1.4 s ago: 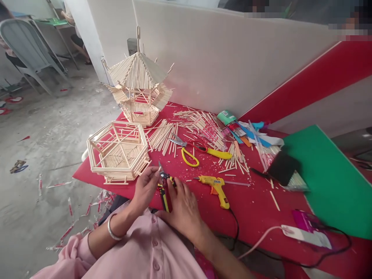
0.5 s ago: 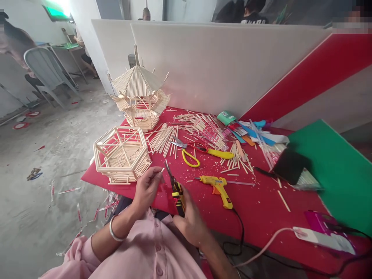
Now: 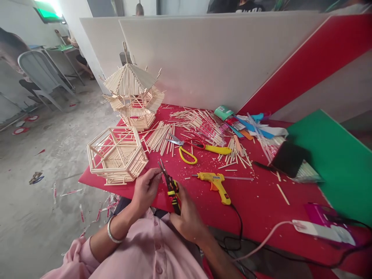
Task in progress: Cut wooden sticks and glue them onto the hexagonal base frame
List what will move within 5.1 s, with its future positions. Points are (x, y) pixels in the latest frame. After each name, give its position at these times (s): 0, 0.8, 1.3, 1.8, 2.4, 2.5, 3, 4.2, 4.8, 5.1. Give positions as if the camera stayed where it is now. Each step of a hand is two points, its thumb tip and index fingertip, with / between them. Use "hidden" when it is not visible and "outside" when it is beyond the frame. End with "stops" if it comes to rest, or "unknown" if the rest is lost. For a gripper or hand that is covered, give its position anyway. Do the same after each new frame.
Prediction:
yellow and black snips: (171, 188) (169, 188) (169, 190) (179, 190) (159, 175) (157, 174) (150, 170) stops
left hand: (160, 174)/(163, 176) (161, 175)/(163, 178) (157, 179)/(158, 185) (154, 182)/(156, 187) (135, 152)/(128, 153) (135, 152)/(128, 152) (135, 155)/(126, 157) (111, 167)/(117, 172) (112, 164)/(113, 169) (126, 154)/(120, 154)
right hand: (173, 212)/(174, 180) (169, 211)/(170, 181) (167, 213)/(165, 190) (174, 208)/(171, 194) (158, 182)/(162, 169) (154, 181)/(157, 169) (143, 175)/(143, 168) (144, 179)/(144, 173) stops

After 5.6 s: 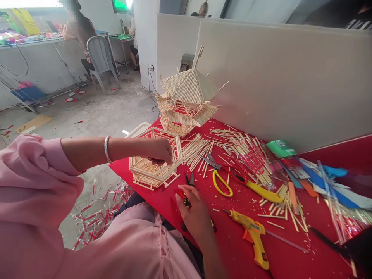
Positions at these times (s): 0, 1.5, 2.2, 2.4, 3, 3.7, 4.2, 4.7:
left hand: (171, 166)/(164, 165) (171, 164)/(165, 165) (162, 160)/(161, 161) (159, 161)/(160, 164) (147, 169)/(152, 173) stops
right hand: (178, 194)/(177, 186) (179, 196)/(177, 188) (177, 197)/(176, 189) (176, 197)/(175, 189) (175, 198)/(174, 190) (165, 186)/(167, 172) (164, 183)/(163, 173) (247, 234)/(261, 230)

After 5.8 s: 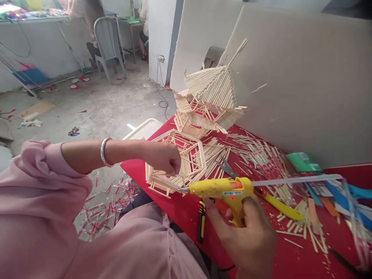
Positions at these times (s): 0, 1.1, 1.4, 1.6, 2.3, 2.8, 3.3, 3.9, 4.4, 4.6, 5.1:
yellow hot glue gun: (228, 194) (188, 176) (192, 179) (212, 189) (231, 200) (235, 200) (232, 199) (233, 201) (271, 229) (269, 235) (286, 254)
left hand: (169, 172)/(172, 178) (167, 163)/(169, 165) (168, 167)/(170, 170) (169, 171)/(172, 176) (167, 175)/(173, 185) (168, 176)/(175, 186) (167, 176)/(174, 184) (174, 165)/(179, 171) (216, 253)/(204, 256) (227, 241)/(214, 241) (233, 232)/(231, 238)
right hand: (206, 197)/(226, 206) (188, 183)/(195, 177) (193, 187)/(199, 180) (208, 196)/(215, 194) (228, 204)/(236, 201) (225, 202)/(237, 205) (222, 201)/(235, 202) (214, 208)/(226, 210) (256, 234)/(259, 228) (262, 246)/(266, 241) (228, 183)/(226, 181)

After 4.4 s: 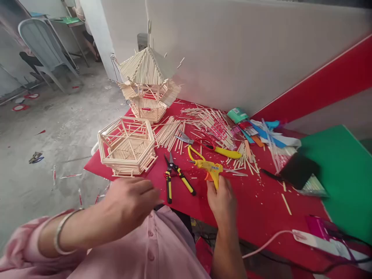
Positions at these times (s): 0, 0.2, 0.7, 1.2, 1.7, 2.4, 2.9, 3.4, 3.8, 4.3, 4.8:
yellow hot glue gun: (212, 170) (215, 175) (216, 180) stops
long wooden stick: hidden hidden hidden (181, 133) (181, 137) (184, 167) (171, 165) (164, 174) (123, 164) (138, 155) (128, 152)
left hand: (162, 199)/(157, 207) (181, 191)/(174, 196) (185, 182)/(185, 188) (178, 180)/(180, 184) (178, 184)/(177, 188) (186, 184)/(195, 180) (165, 179)/(167, 178) (151, 184)/(154, 186) (120, 167)/(118, 173) (130, 160)/(131, 162) (121, 164)/(124, 164)
right hand: (209, 180)/(212, 175) (217, 187)/(221, 183) (183, 150)/(183, 149) (178, 146)/(182, 143) (179, 143)/(182, 141) (202, 192)/(196, 191) (177, 197)/(171, 196) (198, 157)/(199, 146) (194, 149)/(195, 140) (155, 161)/(150, 159) (155, 169)/(150, 165)

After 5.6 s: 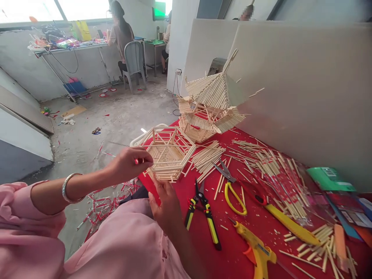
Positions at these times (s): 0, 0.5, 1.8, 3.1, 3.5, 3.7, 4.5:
long wooden stick: (159, 160) (158, 151) (167, 165) (147, 165) (161, 161) (161, 158) (168, 164)
left hand: (151, 161)/(152, 166) (145, 151)/(146, 156) (148, 163)/(150, 169) (145, 160)/(157, 167) (143, 161)/(151, 162) (145, 159)/(148, 162) (149, 162)/(153, 168)
right hand: (152, 193)/(151, 175) (168, 188)/(162, 181) (187, 173)/(183, 158) (151, 203)/(145, 193) (185, 184)/(181, 172) (189, 177)/(187, 167) (186, 171)/(182, 162)

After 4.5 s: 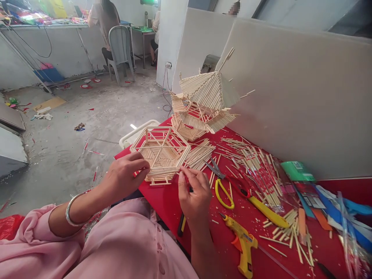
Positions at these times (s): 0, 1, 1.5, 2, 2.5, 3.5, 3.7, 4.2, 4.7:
yellow and black snips: (182, 222) (182, 222) (182, 222) (194, 200) (217, 232) (201, 232) (201, 231) (201, 235) (214, 243)
long wooden stick: (164, 168) (163, 169) (163, 169) (220, 227) (205, 198) (210, 205) (210, 207) (210, 208) (194, 192)
left hand: (145, 167)/(149, 172) (147, 167)/(150, 173) (146, 168)/(150, 173) (187, 215)/(194, 219) (198, 205)/(190, 206) (199, 210)/(192, 214) (199, 212)/(187, 220) (203, 214)/(187, 219) (197, 195)/(198, 196)
right hand: (183, 174)/(178, 165) (181, 173)/(175, 164) (181, 174)/(176, 163) (181, 214)/(201, 202) (224, 247)/(202, 222) (191, 250)/(203, 216) (193, 255)/(203, 219) (198, 262)/(201, 219) outside/(202, 255)

